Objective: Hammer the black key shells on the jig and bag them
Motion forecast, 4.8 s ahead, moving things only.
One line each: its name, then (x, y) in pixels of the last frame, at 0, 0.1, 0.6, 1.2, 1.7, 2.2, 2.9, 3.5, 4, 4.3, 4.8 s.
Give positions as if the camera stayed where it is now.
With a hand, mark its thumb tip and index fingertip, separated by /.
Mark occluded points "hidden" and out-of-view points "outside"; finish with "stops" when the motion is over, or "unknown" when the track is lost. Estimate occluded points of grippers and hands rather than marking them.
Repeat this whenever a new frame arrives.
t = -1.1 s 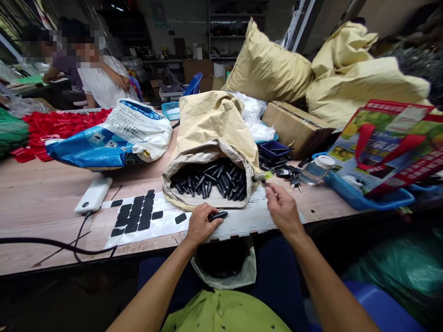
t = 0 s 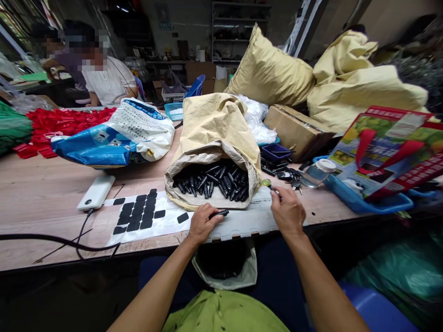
black key shell: (219, 213) (221, 213) (220, 210) (223, 214) (222, 214) (224, 215) (222, 213) (221, 213) (223, 219) (226, 223) hidden
left hand: (221, 215)/(220, 215) (220, 212)/(220, 214) (216, 208)/(216, 218) (219, 212)/(219, 219) (220, 216)/(221, 218) (219, 217)/(221, 217) (221, 216)/(221, 215) (218, 216)/(219, 217) (224, 220)/(223, 219) (226, 225)/(226, 224) (216, 265)/(219, 266)
right hand: (274, 192)/(273, 187) (282, 193)/(281, 187) (272, 191)/(272, 185) (223, 219)/(224, 215) (224, 220)/(226, 221) (222, 221)/(224, 219) (224, 217)/(223, 217) (222, 218)/(223, 221) (271, 189)/(272, 185) stops

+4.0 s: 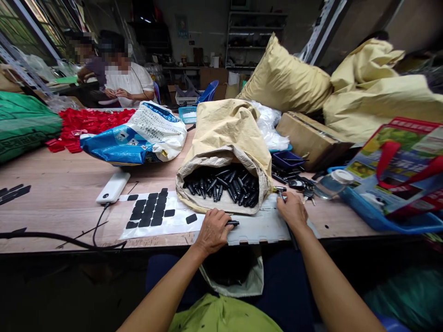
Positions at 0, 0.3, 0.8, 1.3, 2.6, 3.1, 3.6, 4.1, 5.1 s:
small hammer with yellow tip and black handle: (283, 198) (283, 196) (283, 196) (285, 196) hidden (243, 222) (256, 220) (286, 205) (294, 216)
left hand: (232, 225)/(231, 224) (235, 230)/(235, 229) (222, 270)/(224, 272) (216, 184)/(212, 182) (234, 224)/(233, 218) (234, 222)/(232, 218) (233, 222)/(233, 217) (231, 219)/(233, 216) (226, 221)/(230, 220)

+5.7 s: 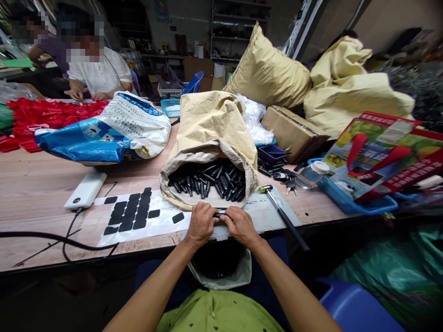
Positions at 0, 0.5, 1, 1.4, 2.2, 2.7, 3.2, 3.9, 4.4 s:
small hammer with yellow tip and black handle: (278, 207) (274, 197) (269, 191) (271, 191) (269, 191) (269, 191) (269, 191) (279, 206) (279, 206)
black key shell: hidden hidden hidden hidden hidden hidden (216, 207) (221, 215) (223, 213)
left hand: (215, 215)/(218, 214) (218, 215)/(218, 212) (217, 215)/(217, 212) (218, 216)/(219, 213) (229, 234)/(227, 231) (204, 188)/(201, 189) (215, 207)/(215, 204) (222, 217)/(222, 214) (220, 215)/(221, 213)
right hand: (223, 214)/(227, 221) (267, 194)/(264, 191) (268, 191)/(269, 191) (269, 191)/(269, 191) (268, 191)/(269, 190) (269, 191)/(269, 190) (268, 191)/(269, 190) (257, 201)/(253, 195) (226, 217)/(229, 220)

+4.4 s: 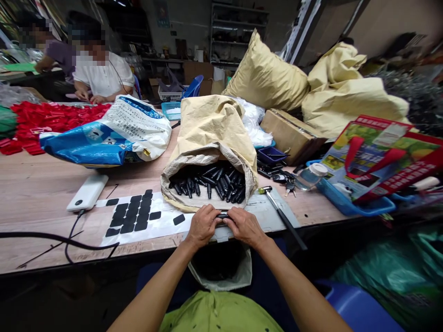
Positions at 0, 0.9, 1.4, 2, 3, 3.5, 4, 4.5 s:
small hammer with yellow tip and black handle: (278, 208) (278, 208) (278, 208) (275, 204) (236, 228) (235, 230) (254, 216) (273, 201)
right hand: (226, 219)/(229, 221) (223, 222)/(225, 222) (222, 221)/(224, 224) (276, 207)/(280, 205) (241, 233)/(233, 222) (240, 235)/(232, 224) (259, 222)/(253, 211) (276, 205)/(274, 196)

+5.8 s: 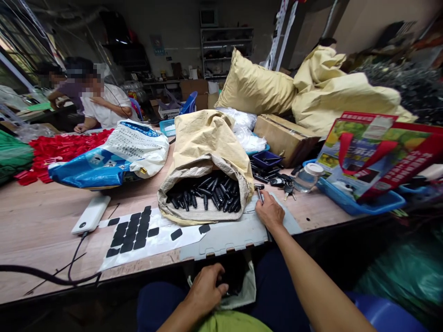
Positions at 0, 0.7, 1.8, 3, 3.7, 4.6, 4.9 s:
small hammer with yellow tip and black handle: (262, 198) (262, 197) (238, 221) (263, 207) (272, 213) stops
left hand: (223, 285)/(225, 274) (189, 194)/(185, 196) (215, 230)/(214, 225) (215, 226)/(215, 224) (214, 225)/(216, 226) (212, 226)/(214, 230) (212, 225)/(212, 232)
right hand: (260, 200)/(261, 191) (260, 200)/(261, 191) (244, 225)/(236, 214) (267, 213)/(263, 201) (219, 229)/(216, 226) (215, 230)/(217, 234) (214, 232)/(218, 236)

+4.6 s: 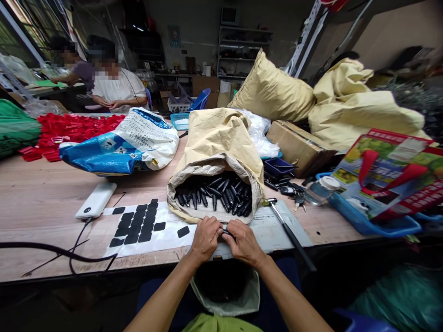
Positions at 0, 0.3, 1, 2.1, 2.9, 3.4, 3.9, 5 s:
black key shell: (224, 231) (224, 232) (223, 227) (224, 227) (233, 264) hidden hidden hidden
left hand: (221, 227)/(222, 233) (221, 227)/(221, 234) (220, 226)/(221, 227) (223, 229)/(223, 226) (229, 266)/(234, 261) (230, 277)/(234, 271) (193, 184)/(182, 188) unknown
right hand: (225, 233)/(227, 237) (224, 234)/(228, 239) (228, 232)/(231, 233) (226, 229)/(227, 228) (237, 220)/(233, 221) (234, 223)/(232, 221) stops

